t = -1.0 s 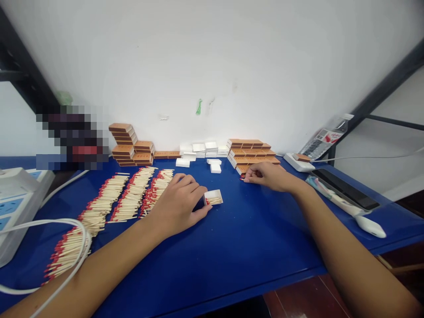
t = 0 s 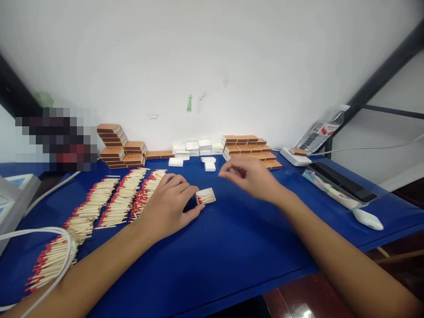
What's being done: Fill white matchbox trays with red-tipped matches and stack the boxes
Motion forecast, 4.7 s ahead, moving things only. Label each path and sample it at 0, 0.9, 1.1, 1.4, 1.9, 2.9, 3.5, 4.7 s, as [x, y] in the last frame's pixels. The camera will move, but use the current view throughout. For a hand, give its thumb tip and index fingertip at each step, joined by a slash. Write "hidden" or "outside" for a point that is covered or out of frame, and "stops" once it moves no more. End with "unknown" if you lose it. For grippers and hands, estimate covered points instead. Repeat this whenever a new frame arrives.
few red-tipped matches: hidden [244, 178] [244, 178] [244, 178] [243, 178] [240, 183] [239, 186] [243, 176]
right hand: [222, 174]/[224, 177] [241, 178]/[245, 179] [240, 176]/[244, 179] [241, 174]/[244, 176] [241, 177]/[246, 180] [238, 183]/[244, 184] [235, 186]/[242, 188] [239, 178]/[245, 179]

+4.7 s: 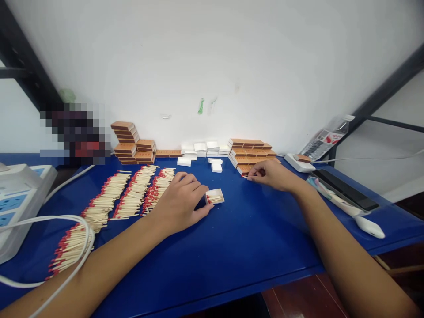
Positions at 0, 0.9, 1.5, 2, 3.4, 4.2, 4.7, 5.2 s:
white matchbox tray with matches: [215, 196] [213, 196] [213, 196] [212, 197] [214, 197] [213, 197] [214, 197] [179, 160]
few red-tipped matches: [248, 178] [240, 185] [236, 187] [212, 195] hidden hidden hidden hidden
red-tipped match: hidden hidden hidden hidden [250, 179] [215, 195] hidden hidden
left hand: [213, 202]/[208, 196] [212, 202]/[207, 196] [211, 202]/[208, 196] [211, 203]/[205, 198] [212, 203]/[207, 196] [212, 204]/[207, 197] [211, 201]/[207, 196] [177, 166]/[175, 163]
right hand: [245, 179]/[250, 181] [245, 187]/[248, 189] [235, 188]/[240, 191] [215, 195]/[217, 196] [247, 179]/[252, 182] [221, 193]/[222, 195] [219, 188]/[219, 191] [150, 226]/[155, 223]

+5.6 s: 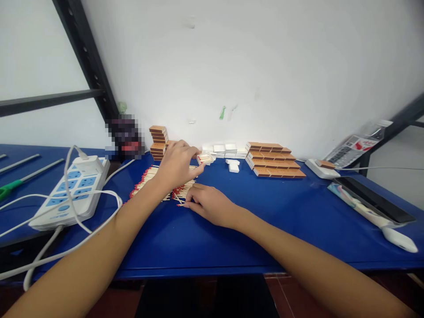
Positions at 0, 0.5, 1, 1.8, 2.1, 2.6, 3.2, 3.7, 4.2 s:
white matchbox tray with matches: [206, 159] [208, 169] [211, 173] [201, 161] [203, 169] [210, 175] [210, 175] [205, 166] [204, 166]
few red-tipped matches: [182, 205] [210, 171] [211, 172] hidden hidden hidden hidden hidden hidden
few red-tipped matches: hidden hidden hidden [180, 203] [199, 191] [209, 171] hidden hidden hidden
left hand: [202, 164]/[200, 160] [205, 175]/[202, 169] [209, 178]/[207, 172] [199, 167]/[195, 161] [199, 174]/[197, 167] [207, 180]/[206, 175] [208, 180]/[207, 174] [202, 173]/[199, 165] [199, 171]/[198, 165]
right hand: [186, 205]/[190, 206] [218, 170]/[219, 172] [215, 172]/[217, 174] [187, 202]/[191, 204] [204, 189]/[207, 191] [214, 173]/[214, 174] [214, 173]/[213, 174] [190, 197]/[187, 195] [191, 196]/[192, 196]

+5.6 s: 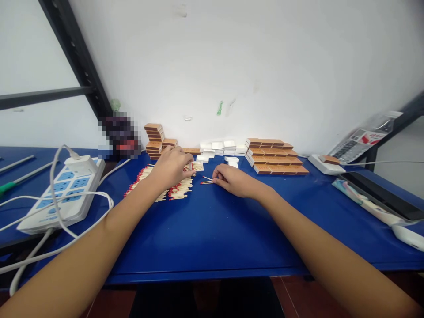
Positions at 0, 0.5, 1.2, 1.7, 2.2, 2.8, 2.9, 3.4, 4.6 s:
white matchbox tray with matches: [197, 166] [198, 167] [205, 166] [198, 161] [198, 163] [207, 172] [206, 172] [200, 163] [201, 163]
few red-tipped matches: [208, 178] [208, 175] [206, 165] hidden hidden hidden hidden hidden hidden
few red-tipped matches: hidden hidden hidden [179, 199] [190, 192] [207, 168] [207, 169] hidden hidden
left hand: [194, 172]/[191, 163] [194, 173]/[191, 165] [202, 172]/[199, 165] [195, 167]/[192, 161] [194, 169]/[191, 162] [204, 177]/[202, 171] [204, 177]/[203, 171] [197, 170]/[194, 163] [197, 171]/[194, 163]
right hand: [215, 179]/[215, 181] [217, 173]/[216, 177] [214, 166]/[214, 168] [187, 198]/[189, 199] [198, 187]/[199, 190] [214, 167]/[215, 170] [214, 167]/[215, 170] [210, 181]/[212, 181] [185, 211]/[188, 213]

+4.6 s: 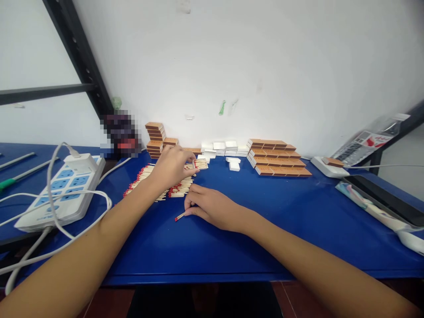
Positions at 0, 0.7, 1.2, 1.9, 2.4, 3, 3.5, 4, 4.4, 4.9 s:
white matchbox tray with matches: [201, 163] [205, 168] [203, 164] [199, 160] [200, 161] [206, 171] [204, 165] [199, 160] [199, 159] [198, 165]
red-tipped match: [180, 216] [208, 167] hidden hidden hidden hidden hidden hidden hidden hidden
few red-tipped matches: hidden hidden hidden [185, 192] [194, 182] [207, 169] hidden hidden hidden hidden
few red-tipped matches: hidden hidden hidden hidden hidden hidden hidden hidden [181, 195] [198, 175]
left hand: [197, 171]/[195, 163] [203, 175]/[200, 167] [202, 171]/[199, 166] [198, 166]/[193, 161] [196, 168]/[192, 162] [203, 177]/[201, 170] [202, 172]/[198, 165] [197, 165]/[193, 161] [196, 165]/[193, 160] [195, 171]/[193, 163]
right hand: [184, 212]/[187, 213] [216, 166]/[216, 168] [207, 175]/[208, 174] [190, 193]/[193, 192] [201, 182]/[202, 184] [215, 169]/[214, 172] [208, 171]/[209, 172] [188, 196]/[189, 194] [187, 193]/[188, 194] [206, 175]/[206, 177]

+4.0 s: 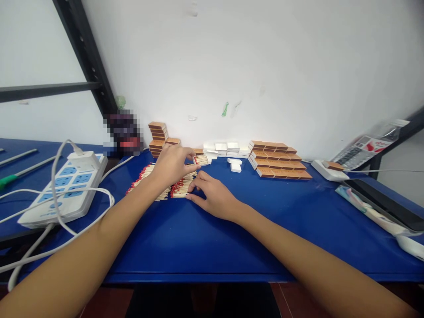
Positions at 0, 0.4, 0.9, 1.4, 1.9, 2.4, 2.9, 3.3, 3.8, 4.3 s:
white matchbox tray with matches: [201, 160] [201, 159] [200, 165] [210, 175] [205, 168] [205, 163] [205, 163] [203, 163] [201, 164] [209, 173]
few red-tipped matches: hidden [183, 195] [200, 175] [209, 171] hidden hidden hidden hidden hidden hidden
few red-tipped matches: hidden hidden hidden hidden hidden hidden hidden [186, 190] [192, 186] [210, 169]
left hand: [199, 165]/[195, 161] [199, 166]/[195, 160] [197, 172]/[195, 164] [206, 180]/[205, 173] [204, 175]/[203, 168] [199, 169]/[198, 163] [198, 169]/[197, 163] [198, 168]/[196, 162] [198, 170]/[196, 163] [206, 178]/[204, 171]
right hand: [190, 196]/[191, 194] [189, 193]/[190, 194] [209, 176]/[208, 177] [214, 171]/[213, 173] [209, 174]/[207, 176] [192, 191]/[192, 189] [192, 189]/[194, 189] [191, 192]/[192, 191] [198, 185]/[200, 186] [218, 169]/[218, 170]

